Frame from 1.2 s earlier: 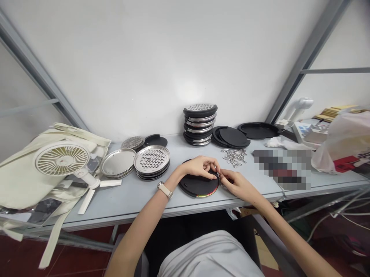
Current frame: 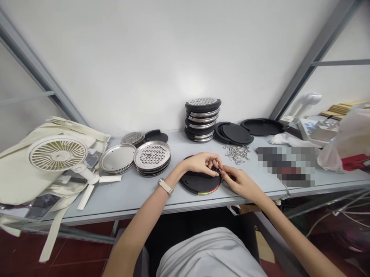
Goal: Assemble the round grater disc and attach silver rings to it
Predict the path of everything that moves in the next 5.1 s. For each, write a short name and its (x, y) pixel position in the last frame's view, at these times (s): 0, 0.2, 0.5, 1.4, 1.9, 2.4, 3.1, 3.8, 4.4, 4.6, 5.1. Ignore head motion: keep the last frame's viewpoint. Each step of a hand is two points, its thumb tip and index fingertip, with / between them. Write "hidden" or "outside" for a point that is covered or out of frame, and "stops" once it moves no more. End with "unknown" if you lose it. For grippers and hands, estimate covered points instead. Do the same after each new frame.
left hand: (218, 177)/(221, 168) (217, 176)/(221, 169) (218, 177)/(221, 170) (218, 177)/(221, 169) (219, 177)/(221, 170) (218, 177)/(221, 169) (218, 177)/(221, 169) (220, 177)/(222, 169) (221, 177)/(222, 170) (222, 173)/(223, 168) (223, 169)/(222, 168)

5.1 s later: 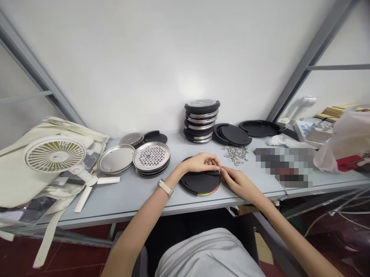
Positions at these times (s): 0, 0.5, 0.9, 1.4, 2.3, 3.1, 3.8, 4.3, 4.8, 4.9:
left hand: (222, 170)/(221, 169) (223, 175)/(222, 168) (220, 177)/(224, 167) stops

